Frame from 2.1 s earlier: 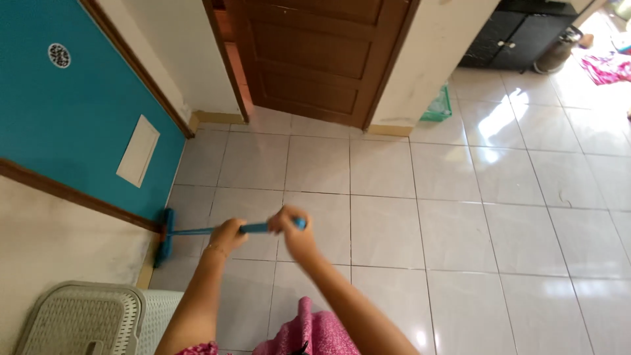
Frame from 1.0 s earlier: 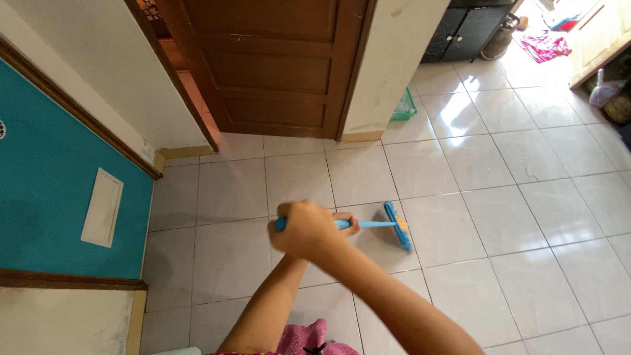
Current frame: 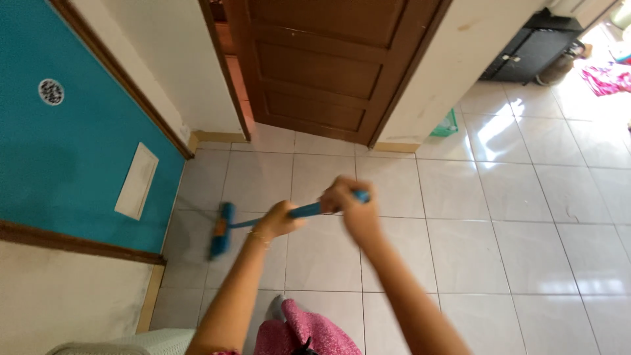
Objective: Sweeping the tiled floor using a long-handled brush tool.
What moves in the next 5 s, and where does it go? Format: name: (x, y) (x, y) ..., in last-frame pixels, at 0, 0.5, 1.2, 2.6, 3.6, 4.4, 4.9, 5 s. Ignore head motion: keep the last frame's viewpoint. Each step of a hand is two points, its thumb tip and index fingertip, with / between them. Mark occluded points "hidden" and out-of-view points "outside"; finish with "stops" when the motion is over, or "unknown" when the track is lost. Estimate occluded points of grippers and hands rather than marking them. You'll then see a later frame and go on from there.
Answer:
blue long-handled broom: (262, 220) (385, 223) (307, 219) (376, 224) (281, 192) (300, 162) (202, 175) (213, 174)
left hand: (301, 221)/(291, 223) (380, 210)/(396, 214) (353, 220)/(338, 226) (390, 222)/(393, 221) (315, 197)/(309, 203) (330, 184)/(319, 189) (244, 183)/(242, 189) (252, 183)/(249, 188)
right hand: (333, 191)/(331, 203) (355, 212)/(363, 219) (456, 183)/(454, 202) (345, 227)/(360, 228) (337, 153)/(334, 168) (261, 150)/(280, 155) (269, 150)/(269, 158) (273, 150)/(272, 160)

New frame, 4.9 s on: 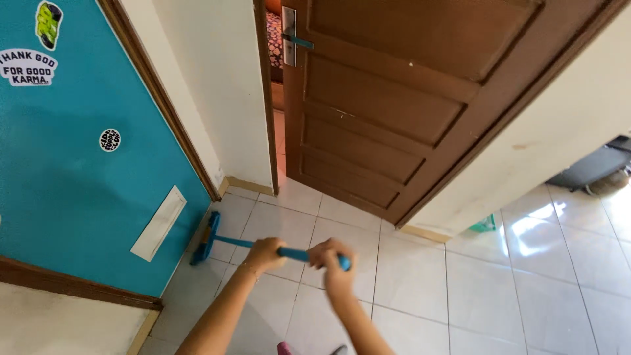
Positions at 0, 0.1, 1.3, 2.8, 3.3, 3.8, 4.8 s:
blue long-handled broom: (251, 246) (261, 246) (394, 204) (392, 177) (295, 159) (336, 152) (351, 122)
left hand: (285, 253)/(281, 258) (292, 254)/(288, 258) (412, 213)/(408, 217) (422, 202)/(424, 196) (322, 171)/(321, 171) (363, 175)/(358, 180) (361, 154)/(352, 156)
right hand: (327, 248)/(324, 256) (330, 246)/(327, 257) (508, 152)/(510, 164) (384, 164)/(387, 167) (380, 162)/(365, 157) (409, 122)/(404, 127) (400, 91)/(402, 97)

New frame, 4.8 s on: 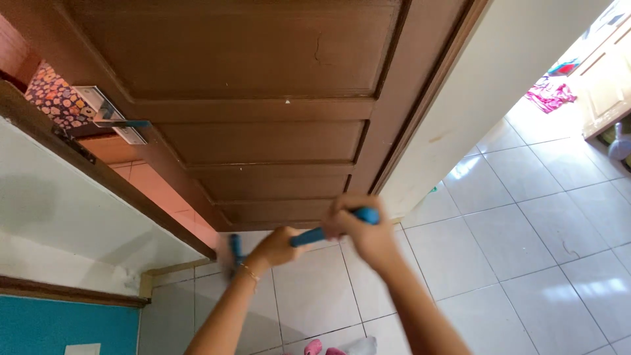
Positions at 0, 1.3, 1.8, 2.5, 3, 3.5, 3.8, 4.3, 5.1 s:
blue long-handled broom: (281, 245) (510, 245) (382, 245) (560, 274) outside outside outside outside outside
left hand: (309, 249)/(299, 255) (508, 250)/(506, 243) (391, 247)/(380, 250) (519, 265)/(518, 262) (601, 261)/(605, 249) outside outside outside/(592, 351) outside
right hand: (333, 217)/(340, 228) (537, 241)/(557, 257) (477, 225)/(480, 237) outside outside outside outside outside unknown

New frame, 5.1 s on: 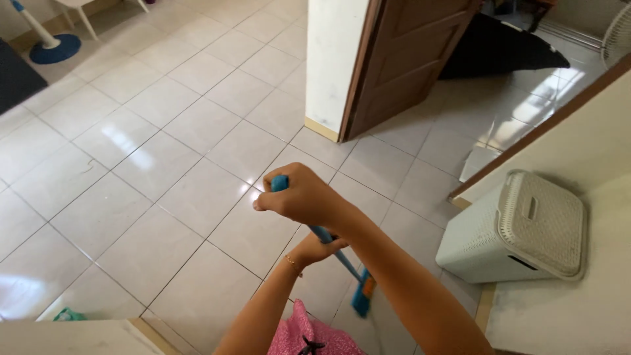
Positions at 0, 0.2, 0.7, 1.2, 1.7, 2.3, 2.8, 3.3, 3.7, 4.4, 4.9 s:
blue long-handled broom: (333, 249) (338, 240) (299, 213) (260, 188) (383, 181) (342, 150) (297, 152) (462, 176) (481, 180) (456, 159) (541, 168)
left hand: (349, 240)/(351, 237) (357, 237)/(340, 243) (311, 222)/(303, 223) (280, 202)/(274, 204) (400, 198)/(383, 205) (355, 174)/(346, 178) (311, 176)/(312, 176) (460, 215)/(460, 204) (484, 218)/(478, 214) (452, 183)/(447, 183) (533, 200)/(539, 189)
right hand: (262, 203)/(289, 202) (295, 187)/(326, 193) (310, 195)/(327, 201) (298, 198)/(308, 200) (343, 121)/(364, 125) (360, 94)/(372, 109) (336, 154)/(347, 160) (476, 117)/(504, 135) (474, 138)/(504, 158) (537, 138)/(543, 153) (553, 110)/(575, 135)

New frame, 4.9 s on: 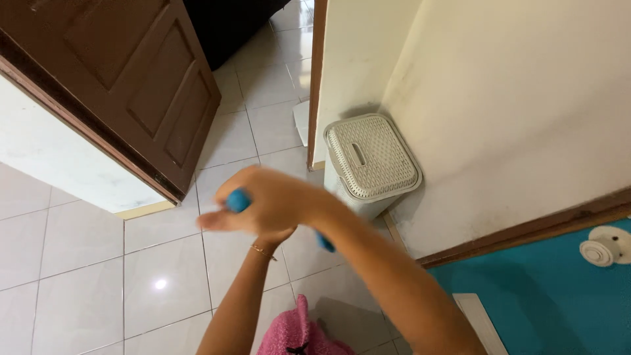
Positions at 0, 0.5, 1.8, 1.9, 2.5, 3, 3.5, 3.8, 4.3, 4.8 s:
blue long-handled broom: (276, 220) (210, 248) (225, 164) (209, 173) (171, 193) (284, 178) (327, 190) (335, 192) (336, 189) (330, 186)
white lidded laundry basket: (371, 164) (371, 164) (371, 164) (371, 164) (371, 164) (371, 164) (351, 177) (359, 176) (364, 183) (367, 199)
left hand: (305, 215)/(301, 198) (231, 248)/(226, 248) (249, 176)/(244, 176) (239, 185)/(230, 191) (210, 203)/(209, 204) (311, 171)/(304, 176) (351, 189)/(345, 192) (357, 192)/(350, 194) (357, 190)/(350, 193) (350, 189)/(342, 190)
right hand: (201, 232)/(254, 225) (212, 239)/(237, 237) (198, 129)/(223, 136) (201, 125)/(227, 134) (227, 154)/(229, 158) (331, 172)/(340, 179) (370, 203)/(369, 214) (378, 196)/(375, 204) (387, 207)/(384, 218) (395, 220)/(391, 228)

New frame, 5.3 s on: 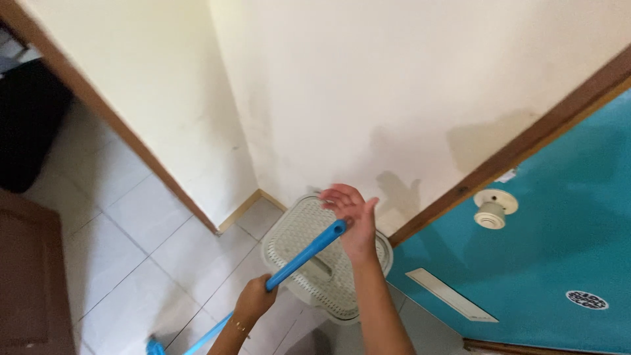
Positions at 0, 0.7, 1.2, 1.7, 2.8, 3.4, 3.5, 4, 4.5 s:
blue long-handled broom: (254, 296) (254, 227) (216, 235) (130, 317) (116, 258) outside outside (26, 301) outside
left hand: (276, 284)/(275, 281) (272, 228)/(272, 215) (254, 233)/(245, 240) (180, 294)/(170, 304) (174, 244)/(172, 247) outside (89, 340)/(88, 336) (74, 285)/(70, 281) (73, 313)/(72, 315)
right hand: (380, 195)/(343, 181) (143, 280)/(198, 279) (139, 170)/(181, 195) (131, 220)/(152, 234) outside/(18, 227) (14, 323)/(40, 329) outside/(22, 298) outside outside

